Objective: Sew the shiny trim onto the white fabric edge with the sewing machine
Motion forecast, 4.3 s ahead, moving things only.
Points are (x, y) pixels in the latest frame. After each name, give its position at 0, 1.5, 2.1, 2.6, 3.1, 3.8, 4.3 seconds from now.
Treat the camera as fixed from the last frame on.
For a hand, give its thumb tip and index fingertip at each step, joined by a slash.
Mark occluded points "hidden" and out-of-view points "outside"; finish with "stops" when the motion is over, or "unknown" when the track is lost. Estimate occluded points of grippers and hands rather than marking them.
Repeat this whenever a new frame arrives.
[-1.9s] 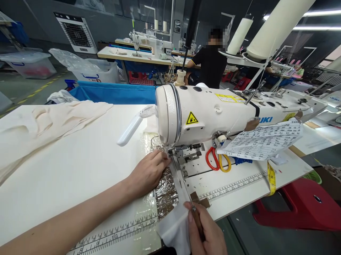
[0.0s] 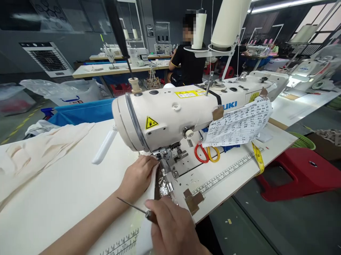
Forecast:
white fabric piece: (149, 202) (158, 195) (157, 193) (158, 197) (169, 217) (170, 213) (171, 211)
wooden-handled awl: (147, 214) (167, 176) (168, 176) (168, 176) (186, 215) (180, 203) (177, 196)
left hand: (156, 164)/(158, 165) (157, 164)/(157, 163) (155, 163)/(156, 165) (153, 166)/(160, 169) (155, 177)/(163, 167) (157, 181)/(162, 165) (160, 185)/(164, 168)
right hand: (158, 216)/(145, 204) (173, 183)/(168, 174) (173, 183)/(168, 173) (175, 184)/(170, 173) (192, 223)/(182, 209) (189, 208)/(178, 198) (186, 201)/(175, 192)

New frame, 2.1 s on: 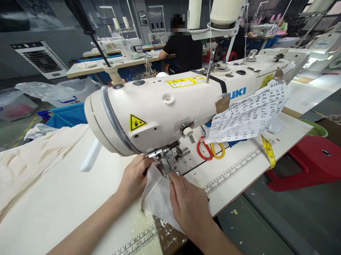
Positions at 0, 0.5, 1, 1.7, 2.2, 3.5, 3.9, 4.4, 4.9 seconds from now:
white fabric piece: (158, 197) (159, 201) (172, 223) (173, 217) (173, 214) (158, 196) (157, 182) (149, 164) (146, 161)
wooden-handled awl: (168, 177) (169, 177) (190, 220) (183, 206) (179, 198) (169, 190) (174, 201) (203, 198) (203, 197)
left hand: (154, 164)/(156, 166) (152, 168)/(160, 169) (155, 178)/(163, 167) (158, 182)/(162, 164) (161, 188)/(164, 168) (150, 174)/(158, 162) (165, 187)/(166, 170) (165, 187)/(166, 170) (165, 191)/(168, 172)
right hand: (174, 184)/(169, 174) (177, 185)/(171, 174) (197, 229)/(185, 213) (193, 212)/(180, 201) (189, 204)/(177, 194) (174, 195)/(165, 188) (181, 207)/(170, 196) (197, 201)/(191, 194) (198, 201)/(193, 193)

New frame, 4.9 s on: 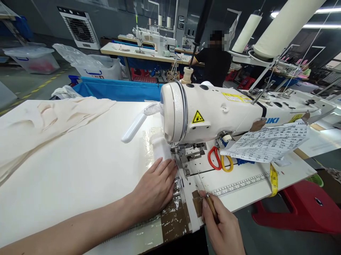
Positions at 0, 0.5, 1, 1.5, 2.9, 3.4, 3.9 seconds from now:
white fabric piece: (163, 152) (161, 146) (159, 141) (160, 141) (140, 130) outside (7, 211)
wooden-handled awl: (208, 200) (209, 199) (181, 195) hidden hidden (115, 233) (116, 175)
narrow shiny white trim strip: (191, 207) (191, 207) (179, 177) (177, 173) hidden (176, 251) hidden
left hand: (175, 183)/(179, 168) (175, 181)/(178, 165) (169, 171)/(175, 160) (169, 170)/(174, 160) (125, 104)/(133, 108) unknown
right hand: (204, 201)/(198, 194) (206, 199)/(204, 186) (179, 192)/(172, 186) (176, 184)/(171, 177) unknown

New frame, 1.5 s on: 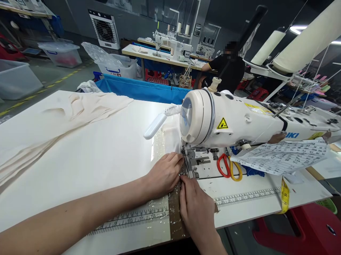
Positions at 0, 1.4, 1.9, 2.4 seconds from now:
white fabric piece: (172, 142) (156, 129) (53, 225) (51, 184)
wooden-handled awl: hidden hidden (138, 219) (137, 167)
narrow shiny white trim strip: (187, 174) hidden (194, 245) hidden
left hand: (179, 171)/(184, 162) (147, 103)/(152, 107) outside/(80, 235) outside

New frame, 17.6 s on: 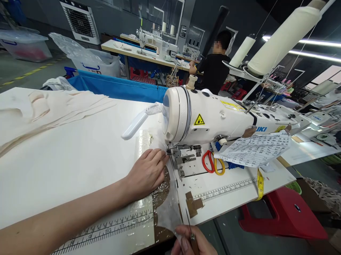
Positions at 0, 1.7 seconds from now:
white fabric piece: (169, 207) (164, 181)
left hand: (165, 168)/(169, 157) (167, 157)/(167, 160)

